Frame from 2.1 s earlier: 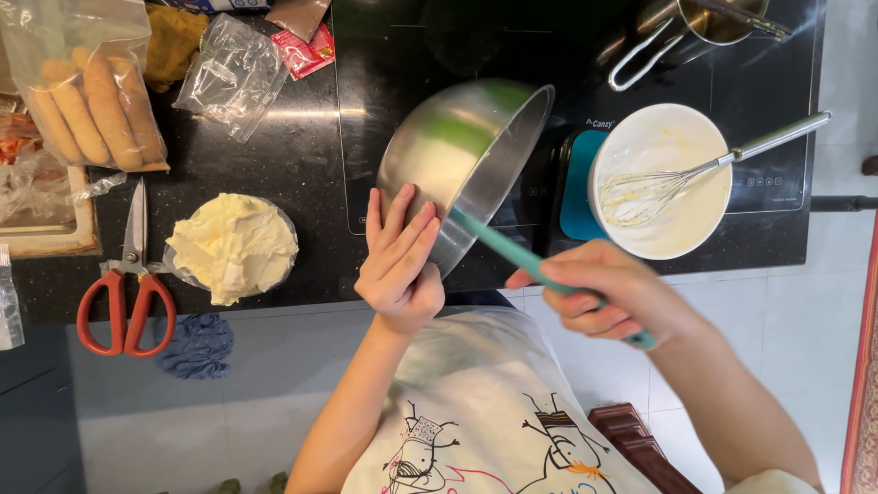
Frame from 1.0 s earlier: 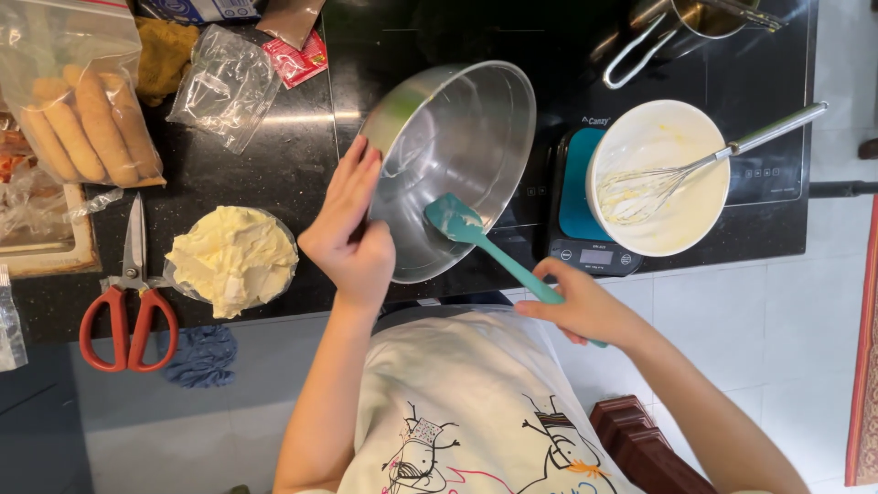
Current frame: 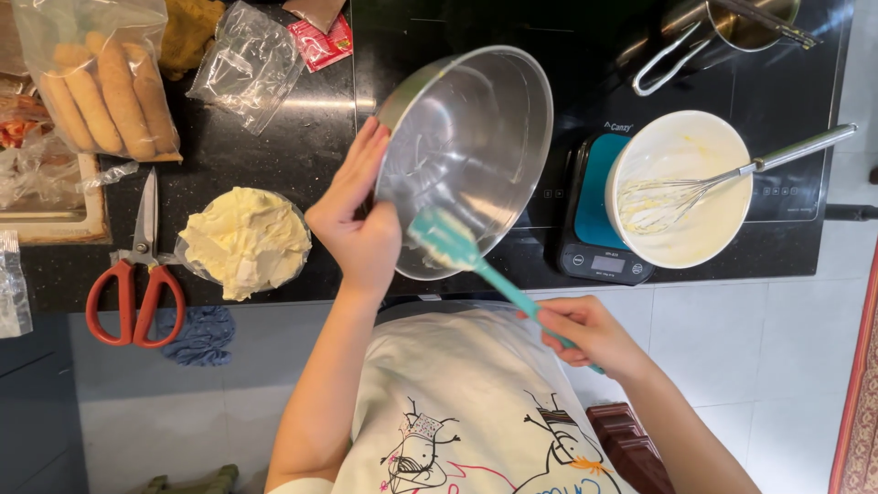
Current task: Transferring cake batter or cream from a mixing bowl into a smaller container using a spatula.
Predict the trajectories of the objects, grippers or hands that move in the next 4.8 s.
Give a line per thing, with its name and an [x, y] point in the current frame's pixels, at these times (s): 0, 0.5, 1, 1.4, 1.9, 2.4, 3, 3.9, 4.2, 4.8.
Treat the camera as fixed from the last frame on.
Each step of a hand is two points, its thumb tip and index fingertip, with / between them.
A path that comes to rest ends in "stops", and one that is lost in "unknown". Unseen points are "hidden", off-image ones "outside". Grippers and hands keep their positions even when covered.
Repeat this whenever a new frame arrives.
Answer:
stainless steel mixing bowl: [462, 161] [462, 182] [458, 187] [457, 190] [468, 199] [473, 199] [465, 195] [462, 192] stops
teal silicone spatula: [499, 281] [500, 225] [476, 209] [553, 215] [540, 153] [458, 281] [533, 238] [533, 208] [449, 303] [475, 289]
left hand: [376, 195]/[384, 135] [376, 219]/[397, 153] [369, 219]/[382, 154] [365, 215]/[375, 150] [382, 201]/[417, 138] [385, 206]/[411, 141] [375, 226]/[397, 168] [376, 239]/[404, 197] [380, 236]/[403, 194] [384, 223]/[413, 180]
right hand: [542, 317]/[520, 317] [526, 259]/[521, 261] [519, 253]/[506, 248] [583, 261]/[581, 252] [561, 175]/[567, 168] [522, 317]/[487, 279] [578, 289]/[582, 266] [555, 263]/[564, 248] [489, 350]/[475, 342] [515, 344]/[511, 336]

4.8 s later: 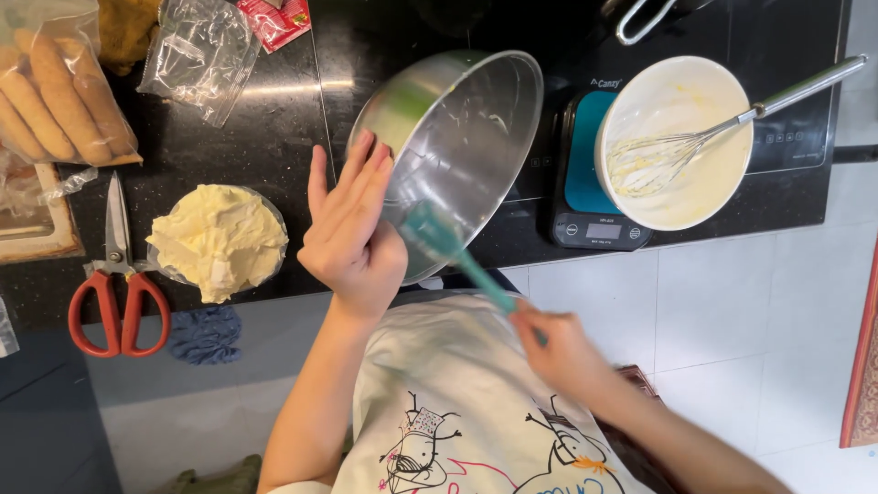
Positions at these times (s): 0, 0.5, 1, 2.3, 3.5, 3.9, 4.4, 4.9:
stainless steel mixing bowl: [443, 162] [436, 156] [437, 148] [430, 180] [434, 175] [455, 189] stops
teal silicone spatula: [473, 270] [486, 265] [476, 324] [496, 242] [499, 232] [521, 224] [542, 214] [555, 208]
left hand: [365, 207]/[390, 157] [358, 219]/[374, 165] [372, 217]/[382, 159] [346, 201]/[374, 139] [350, 250]/[329, 184] [367, 228]/[341, 161] [404, 315]/[350, 265] unknown
right hand: [517, 323]/[513, 316] [524, 318]/[519, 311] [514, 349]/[491, 360] [541, 292]/[522, 286] [530, 278]/[517, 273] [551, 272]/[538, 263] [573, 268]/[560, 258] [587, 271]/[576, 259]

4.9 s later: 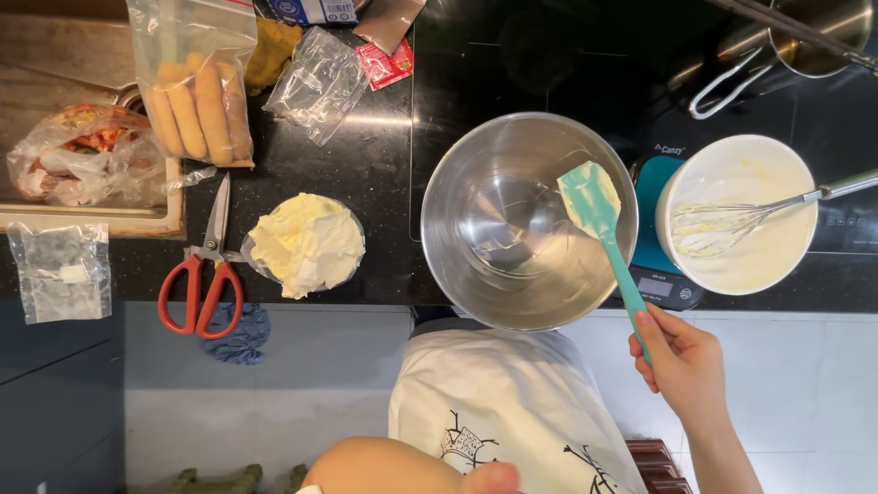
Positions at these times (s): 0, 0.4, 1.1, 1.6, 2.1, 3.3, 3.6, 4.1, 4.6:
stainless steel mixing bowl: [528, 220] [528, 220] [528, 220] [521, 232] [529, 232] [518, 214] [521, 215] [514, 203] [516, 204]
teal silicone spatula: [615, 255] [616, 271] [618, 283] [586, 258] [555, 293] [557, 293] [523, 310] [564, 273] [578, 276]
right hand: [642, 318]/[630, 306] [644, 333]/[640, 320] [650, 345]/[649, 330] [632, 310]/[625, 277] [594, 329]/[582, 302] [599, 338]/[593, 305] [558, 349]/[551, 324] [617, 326]/[598, 312] [616, 314]/[613, 291]

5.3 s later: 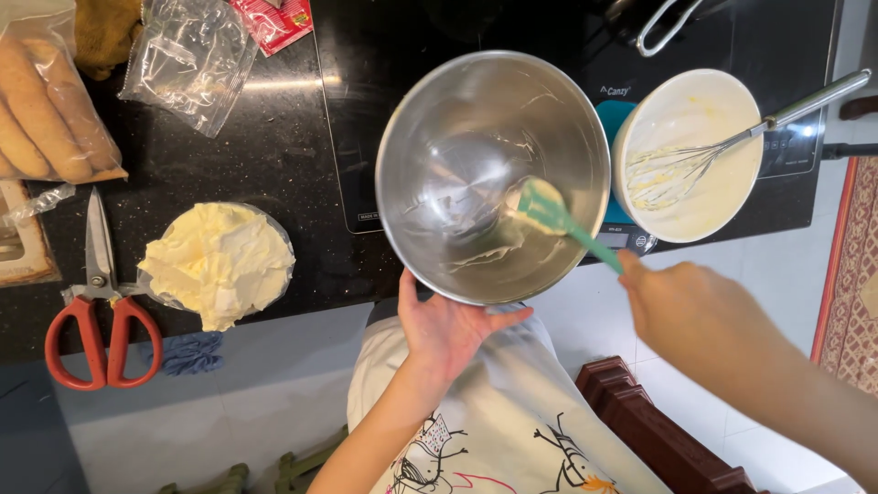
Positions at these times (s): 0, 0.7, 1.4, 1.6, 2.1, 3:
stainless steel mixing bowl: [492, 177] [507, 169] [506, 170] [491, 160] [483, 162] [494, 163]
teal silicone spatula: [583, 239] [540, 239] [513, 275] [503, 273] [589, 179] [578, 225]
left hand: [409, 259]/[480, 240] [443, 264]/[499, 248] [406, 263]/[453, 226] [404, 264]/[453, 228] [401, 264]/[458, 238] [419, 260]/[481, 235]
right hand: [626, 291]/[627, 268] [596, 296]/[577, 276] [555, 318]/[543, 287] [567, 310]/[546, 293] [646, 234]/[639, 193] [614, 284]/[606, 254]

